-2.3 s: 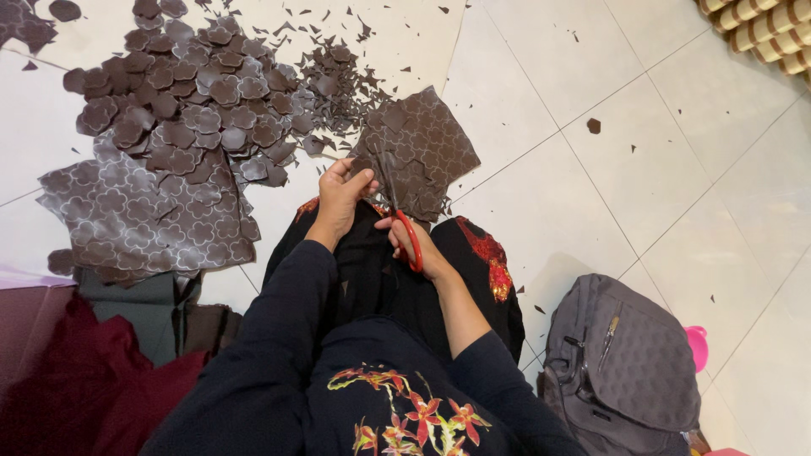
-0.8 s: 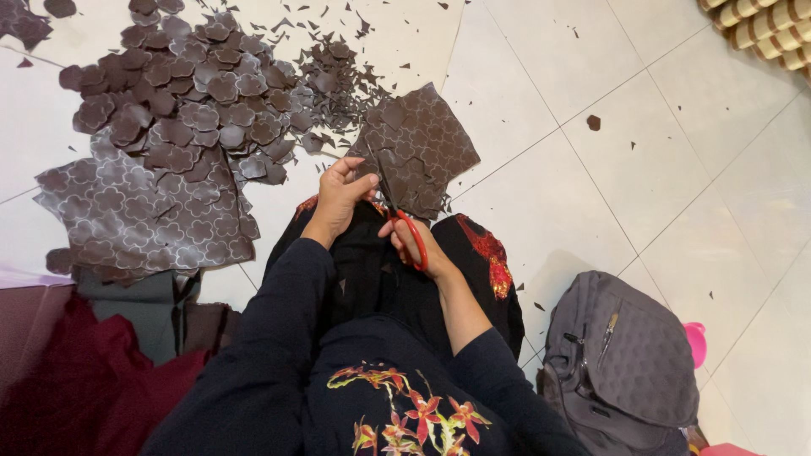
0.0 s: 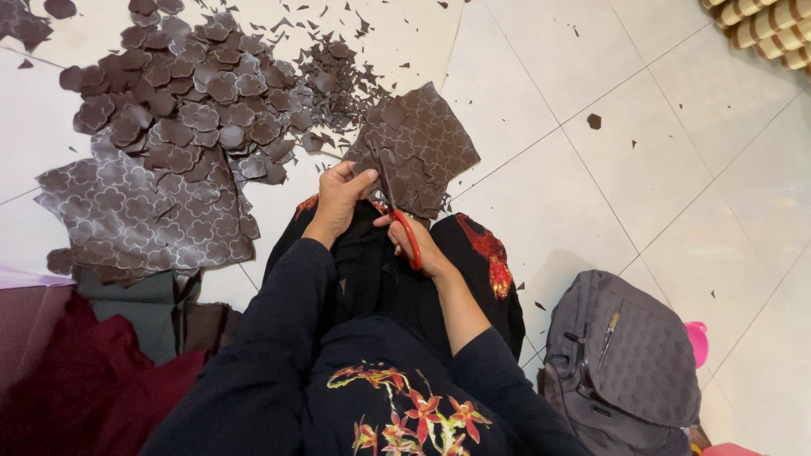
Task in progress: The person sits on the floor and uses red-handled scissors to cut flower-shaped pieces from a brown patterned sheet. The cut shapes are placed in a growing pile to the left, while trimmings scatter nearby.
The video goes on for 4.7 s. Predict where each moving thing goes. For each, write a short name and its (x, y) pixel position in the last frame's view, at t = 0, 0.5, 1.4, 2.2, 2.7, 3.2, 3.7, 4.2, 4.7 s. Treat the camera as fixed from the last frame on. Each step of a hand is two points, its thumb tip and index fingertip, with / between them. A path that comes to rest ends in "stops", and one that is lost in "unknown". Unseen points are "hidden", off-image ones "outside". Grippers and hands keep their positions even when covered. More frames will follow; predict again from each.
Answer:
brown flower-shaped piece: (365, 167) (364, 169) (361, 173) (360, 173) (358, 167) (361, 165) (364, 169) (366, 167) (379, 178)
right hand: (384, 212)/(370, 217) (385, 214)/(369, 220) (391, 213)/(372, 228) (389, 215)/(370, 227) (393, 210)/(380, 234) (393, 207)/(376, 231) (397, 205)/(376, 232) (404, 189)/(376, 215) (406, 201)/(375, 214)

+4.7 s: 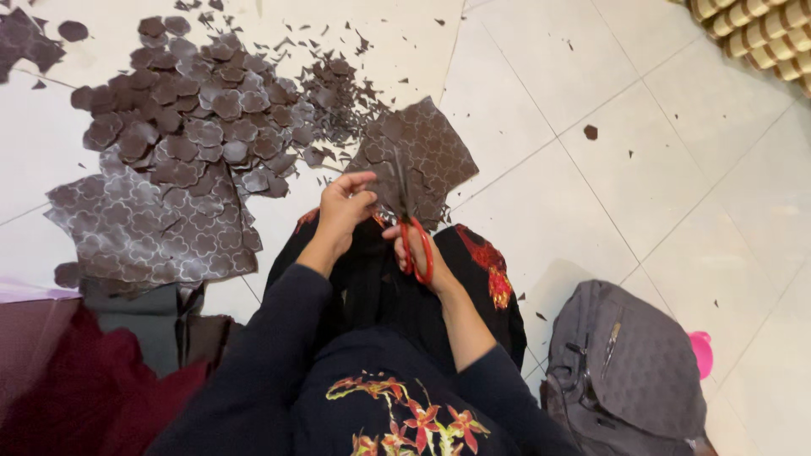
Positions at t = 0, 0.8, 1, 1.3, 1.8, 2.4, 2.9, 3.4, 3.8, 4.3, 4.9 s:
red-handled scissors: (408, 220) (433, 285) (433, 290) (432, 295) (447, 286) (448, 311) (446, 313) (443, 314) (440, 316) (454, 277) (452, 270)
brown flower-shaped piece: (379, 190) (394, 244) (389, 251) (386, 255) (388, 251) (401, 264) (398, 266) (388, 267) (380, 268) (230, 157) (140, 142)
left hand: (378, 187)/(378, 167) (388, 241)/(400, 219) (395, 252)/(392, 207) (390, 258)/(387, 200) (392, 248)/(394, 238) (412, 275)/(413, 270) (410, 277)/(412, 276) (400, 278)/(403, 279) (392, 280)/(394, 280) (254, 161)/(247, 163) (381, 180)/(374, 160)
right hand: (405, 212)/(375, 226) (441, 316)/(415, 301) (438, 325)/(416, 308) (438, 327)/(420, 316) (457, 314)/(426, 303) (467, 357)/(424, 320) (473, 349)/(419, 331) (480, 347)/(430, 343) (473, 346)/(432, 350) (471, 291)/(434, 305) (466, 276)/(431, 295)

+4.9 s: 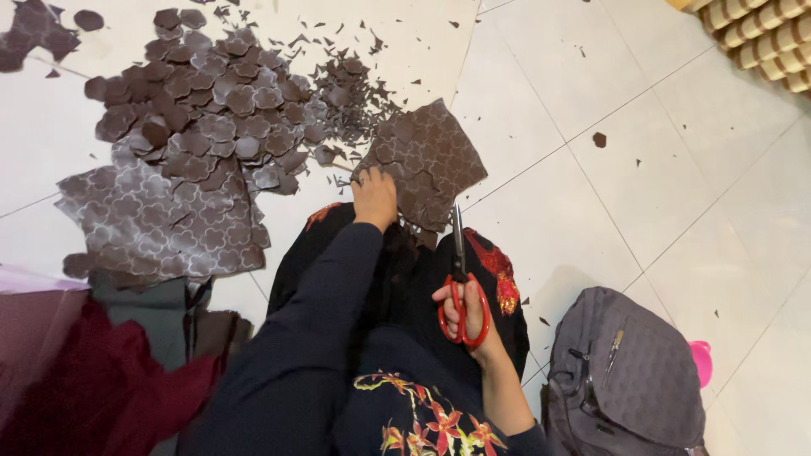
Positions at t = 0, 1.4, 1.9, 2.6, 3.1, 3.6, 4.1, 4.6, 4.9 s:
red-handled scissors: (460, 274) (454, 307) (461, 327) (460, 326) (458, 324) (458, 325) (460, 327) (463, 318) (464, 319)
brown flower-shaped piece: hidden (425, 245) (431, 264) (430, 268) (431, 268) (433, 270) (434, 271) (426, 265) (429, 261)
left hand: (391, 180)/(385, 161) (429, 256)/(430, 232) (437, 276)/(435, 245) (437, 281)/(433, 248) (439, 279)/(433, 248) (440, 281)/(434, 251) (442, 284)/(436, 252) (438, 278)/(439, 251) (438, 281)/(434, 237)
right hand: (473, 280)/(438, 297) (466, 351)/(425, 317) (476, 375)/(427, 318) (491, 376)/(432, 340) (492, 378)/(431, 343) (492, 376)/(434, 350) (496, 379)/(436, 353) (496, 374)/(434, 332) (493, 375)/(428, 327)

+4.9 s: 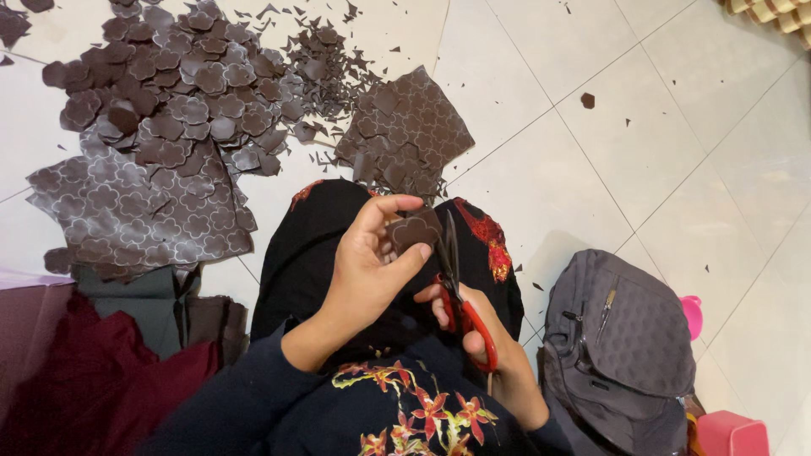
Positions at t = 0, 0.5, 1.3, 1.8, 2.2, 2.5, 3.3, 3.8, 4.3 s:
brown flower-shaped piece: (414, 231) (421, 237) (421, 242) (422, 239) (419, 242) (420, 247) (417, 245) (418, 240) (421, 237)
left hand: (425, 250)/(419, 206) (430, 255)/(425, 208) (429, 260)/(425, 212) (431, 253)/(425, 208) (430, 252)/(417, 197) (429, 254)/(415, 194) (429, 258)/(422, 191) stops
right hand: (483, 338)/(420, 298) (496, 340)/(422, 305) (494, 340)/(422, 306) (483, 337)/(422, 306) (478, 342)/(419, 310) (471, 346)/(415, 309) (484, 344)/(425, 319) (496, 341)/(444, 326) (483, 343)/(432, 322)

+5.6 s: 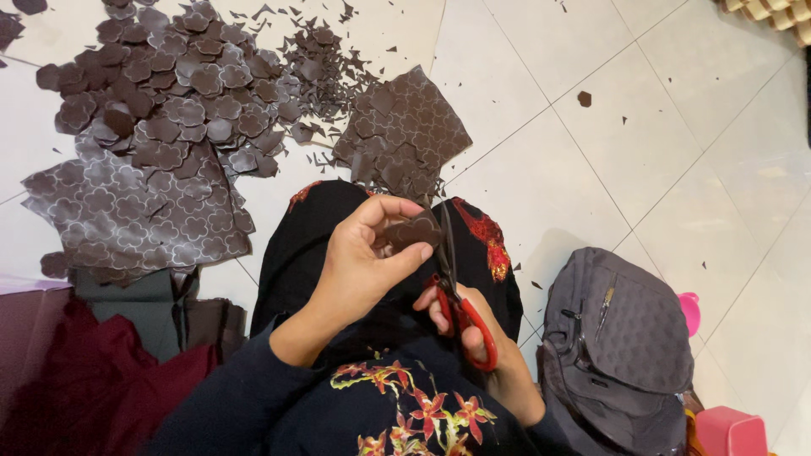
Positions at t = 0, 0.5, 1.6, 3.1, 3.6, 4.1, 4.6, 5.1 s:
left hand: (425, 249)/(420, 214) (425, 253)/(420, 218) (426, 238)/(419, 219) (428, 234)/(428, 214) (429, 241)/(423, 207) (427, 240)/(424, 214) (424, 234)/(426, 209) (428, 228)/(425, 210)
right hand: (483, 335)/(424, 306) (496, 328)/(432, 299) (492, 338)/(438, 326) (480, 332)/(426, 305) (482, 338)/(431, 316) (488, 337)/(444, 322) stops

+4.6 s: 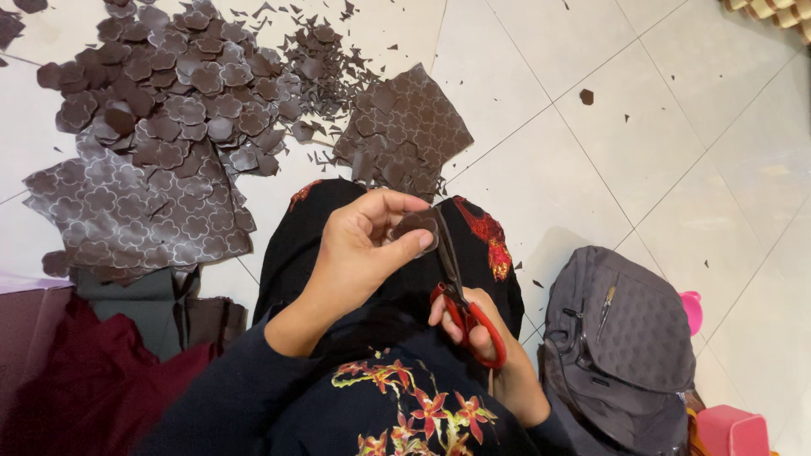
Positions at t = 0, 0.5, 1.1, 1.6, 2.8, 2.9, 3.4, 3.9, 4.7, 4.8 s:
red-handled scissors: (455, 289) (452, 285) (454, 282) (455, 282) (435, 269) (441, 258) (445, 238) (440, 236) (431, 233) (431, 234)
brown flower-shaped piece: (416, 228) (416, 220) (416, 222) (417, 221) (399, 201) (394, 194) (349, 165) (200, 121) hidden hidden
left hand: (425, 234)/(426, 208) (429, 227)/(425, 209) (428, 232)/(424, 213) (430, 235)/(430, 212) (408, 210)/(407, 189) (396, 196)/(397, 178) (338, 159)/(339, 151) (195, 97)/(188, 108) (386, 174)/(387, 149) (395, 163)/(391, 134)
right hand: (492, 334)/(440, 321) (473, 332)/(440, 320) (472, 331)/(441, 311) (466, 330)/(455, 317) (456, 290)/(425, 305) (470, 279)/(418, 293) (470, 223)/(430, 248) (455, 226)/(427, 249) (440, 226)/(416, 248) (441, 228)/(418, 250)

